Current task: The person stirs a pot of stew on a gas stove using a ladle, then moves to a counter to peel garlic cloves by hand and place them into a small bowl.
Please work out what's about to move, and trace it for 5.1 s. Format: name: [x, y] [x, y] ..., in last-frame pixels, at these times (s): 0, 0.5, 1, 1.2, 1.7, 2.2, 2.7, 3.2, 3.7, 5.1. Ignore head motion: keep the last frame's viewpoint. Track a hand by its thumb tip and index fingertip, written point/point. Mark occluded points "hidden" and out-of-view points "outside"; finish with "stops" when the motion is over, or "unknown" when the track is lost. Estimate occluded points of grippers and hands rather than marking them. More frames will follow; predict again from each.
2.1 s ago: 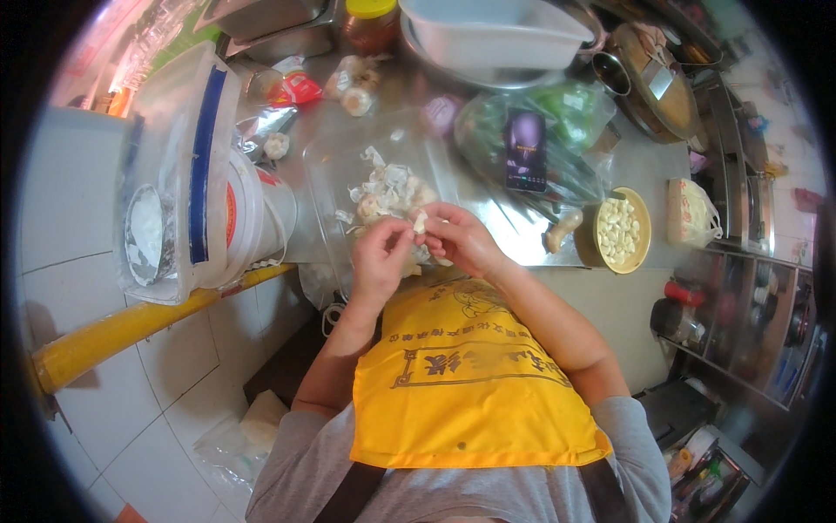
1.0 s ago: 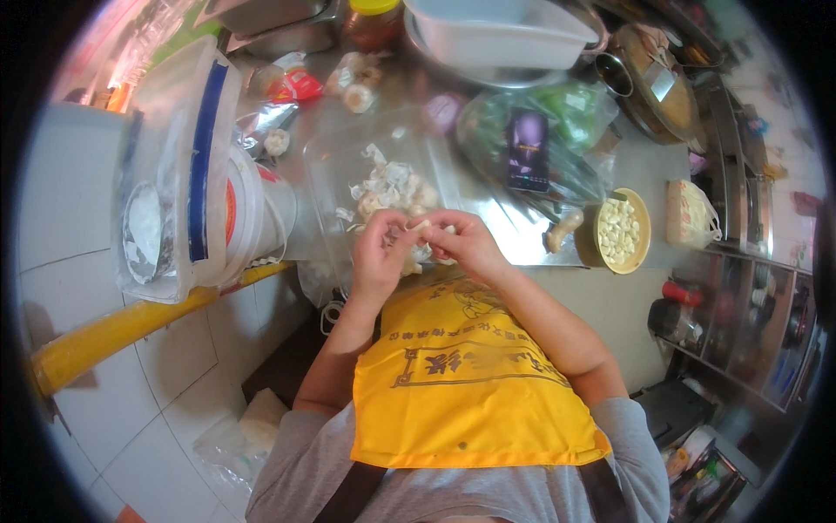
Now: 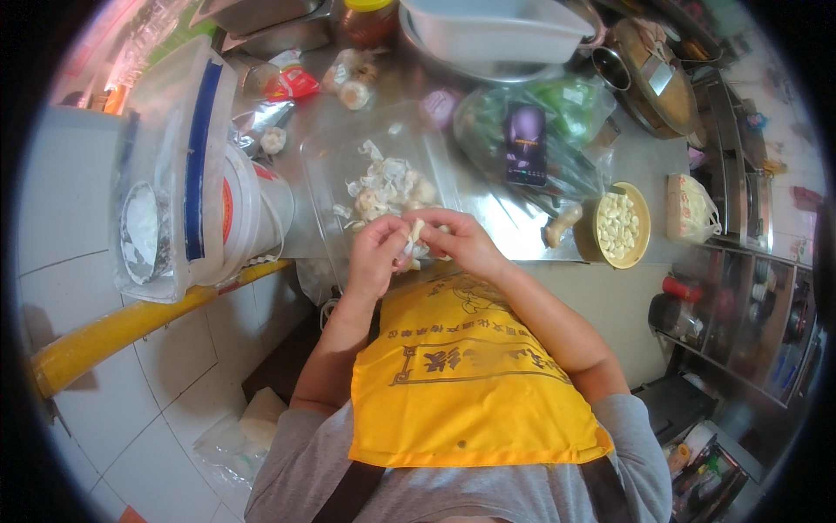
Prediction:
small garlic clove: [417, 230] [418, 230] [418, 233] [416, 235] [421, 231] [429, 237] [495, 239] hidden hidden hidden
left hand: [405, 231]/[408, 233] [412, 237]/[410, 237] [409, 233]/[409, 233] [410, 232]/[407, 234] [408, 228]/[405, 230] [414, 233]/[416, 234] [382, 201]/[386, 212] [407, 193]/[408, 174] [401, 191]/[397, 195] [414, 231]/[421, 238]
right hand: [423, 232]/[407, 222] [423, 230]/[410, 223] [423, 236]/[408, 220] [422, 238]/[408, 222] [427, 231]/[419, 223] [436, 242]/[420, 217] [504, 238]/[489, 224] [632, 235]/[633, 228] [515, 215]/[509, 199] [444, 232]/[423, 224]

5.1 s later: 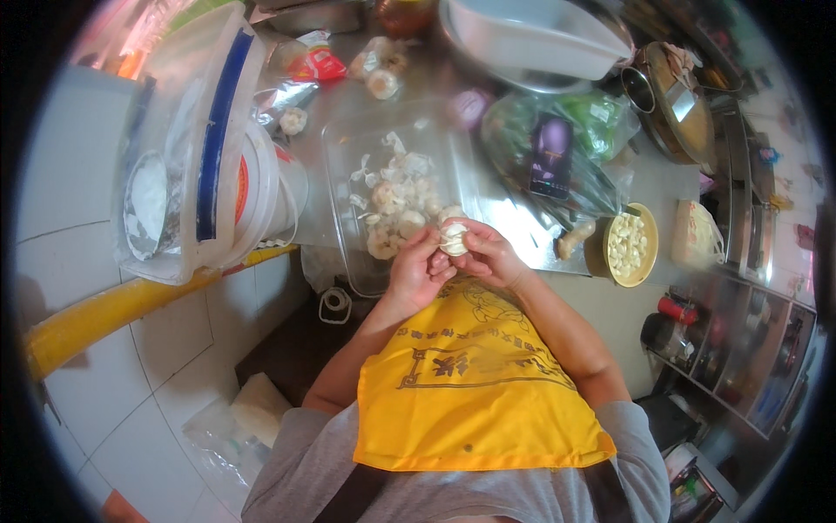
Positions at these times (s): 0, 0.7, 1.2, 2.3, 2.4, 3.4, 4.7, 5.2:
partial white garlic bulb: [452, 238] [437, 238] [427, 239] [442, 246] [441, 246] [441, 245] hidden hidden
left hand: [434, 230]/[441, 238] [422, 233]/[427, 244] [403, 226]/[415, 238] [424, 232]/[440, 238] [424, 232]/[441, 239] [418, 235]/[426, 245] [399, 162]/[402, 146] [373, 161]/[372, 157]
right hand: [466, 235]/[444, 224] [448, 236]/[434, 226] [451, 235]/[436, 226] [447, 247]/[439, 235] [447, 247]/[440, 234] [466, 219]/[459, 222] [433, 267]/[428, 254] [438, 211]/[432, 199]

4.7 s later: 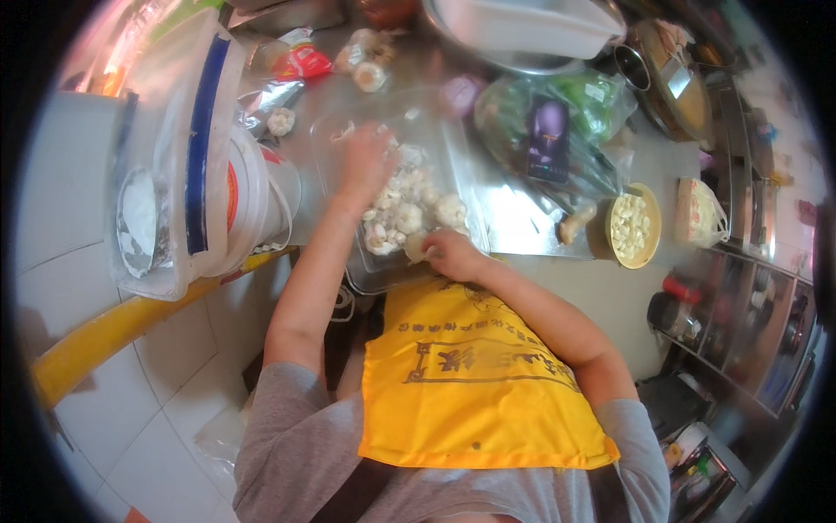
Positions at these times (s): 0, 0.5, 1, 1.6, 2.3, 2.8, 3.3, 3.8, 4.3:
small garlic clove: hidden hidden hidden hidden [415, 217] [422, 217] [436, 210] [432, 215] [429, 222]
left hand: [391, 155]/[394, 138] [365, 155]/[363, 152] [375, 210]/[373, 184] [405, 229]/[402, 225] [411, 218]/[423, 227] [425, 227]/[425, 226] [416, 213]/[422, 216] [423, 221]/[428, 219] [422, 225]/[427, 224]
right hand: [433, 259]/[427, 247] [435, 202]/[428, 190] [421, 205]/[409, 197] [426, 201]/[422, 205] [425, 219]/[414, 209] [430, 219]/[426, 218] [447, 202]/[439, 199] [442, 213]/[435, 211] [440, 221]/[435, 219]

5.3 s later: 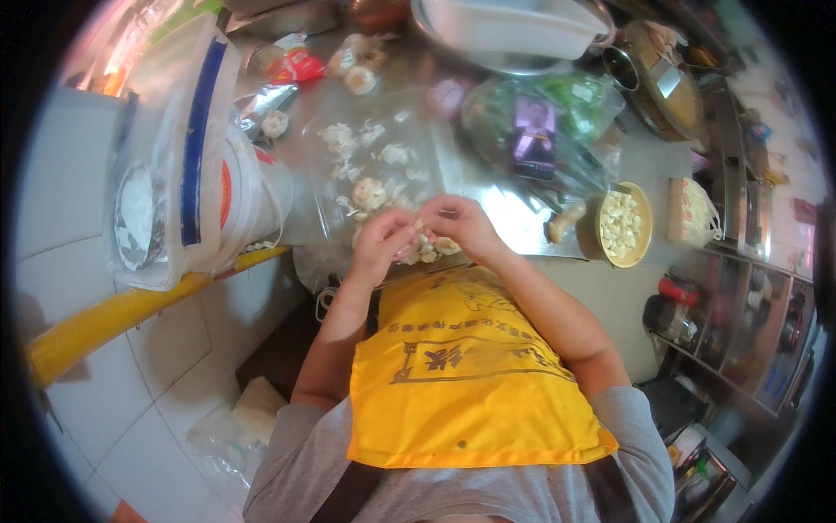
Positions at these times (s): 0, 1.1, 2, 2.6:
right hand: [426, 222]/[420, 218] [417, 224]/[409, 220] [440, 213]/[438, 216] [439, 212]/[433, 203]

